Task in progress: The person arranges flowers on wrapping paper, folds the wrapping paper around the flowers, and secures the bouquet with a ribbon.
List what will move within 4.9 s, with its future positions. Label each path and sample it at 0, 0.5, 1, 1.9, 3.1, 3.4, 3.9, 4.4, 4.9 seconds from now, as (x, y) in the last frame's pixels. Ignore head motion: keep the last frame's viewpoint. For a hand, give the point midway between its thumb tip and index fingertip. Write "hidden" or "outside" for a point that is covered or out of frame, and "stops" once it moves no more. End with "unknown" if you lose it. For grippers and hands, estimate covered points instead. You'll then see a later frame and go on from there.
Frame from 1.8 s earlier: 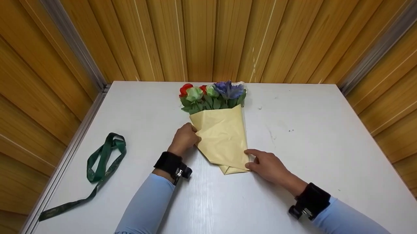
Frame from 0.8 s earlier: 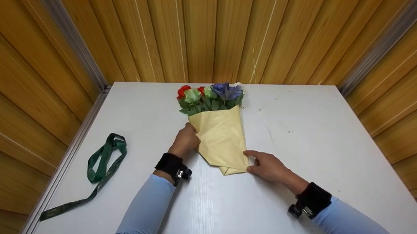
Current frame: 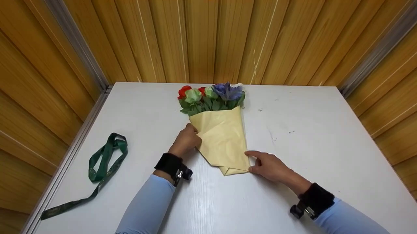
left hand: (199, 140) (200, 134) (237, 161) (242, 174) (239, 184) stops
right hand: (251, 164) (253, 164) (252, 164) (251, 164) (247, 181) (251, 168) (247, 172) (253, 146) (247, 148)

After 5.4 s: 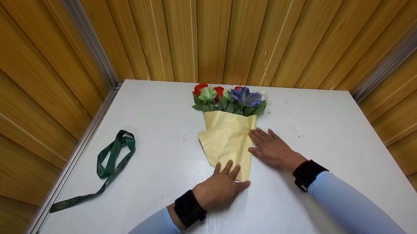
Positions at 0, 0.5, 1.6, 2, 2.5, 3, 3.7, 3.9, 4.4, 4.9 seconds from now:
right hand: (254, 142) (253, 142) (256, 127) (258, 125) (258, 131) (251, 162) (253, 159) (254, 150) (256, 145) (256, 129)

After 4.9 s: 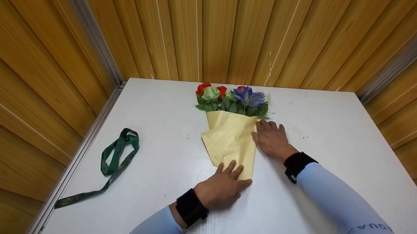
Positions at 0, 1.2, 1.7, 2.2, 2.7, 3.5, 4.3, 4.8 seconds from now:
right hand: (259, 129) (253, 166) (255, 181) (251, 189) (252, 189) (251, 190) (250, 160) (224, 139)

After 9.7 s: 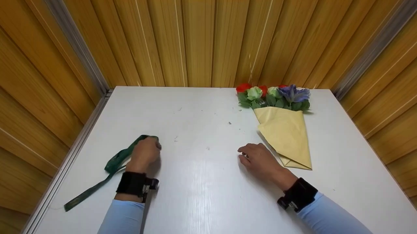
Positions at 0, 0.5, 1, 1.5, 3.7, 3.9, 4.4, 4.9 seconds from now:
dark green ribbon: (119, 162) (177, 144) (205, 146) (209, 150) (219, 174) (218, 174) (218, 173) (223, 176)
left hand: (161, 152) (212, 155) (205, 152) (185, 151) (128, 170) (134, 167) (179, 176) (184, 180)
right hand: (243, 156) (211, 155) (220, 150) (237, 155) unknown

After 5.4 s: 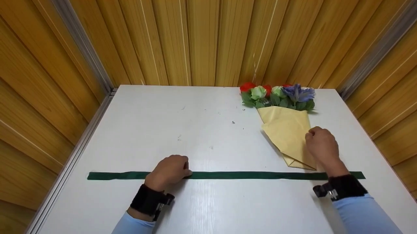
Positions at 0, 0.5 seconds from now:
left hand: (192, 176) (203, 185)

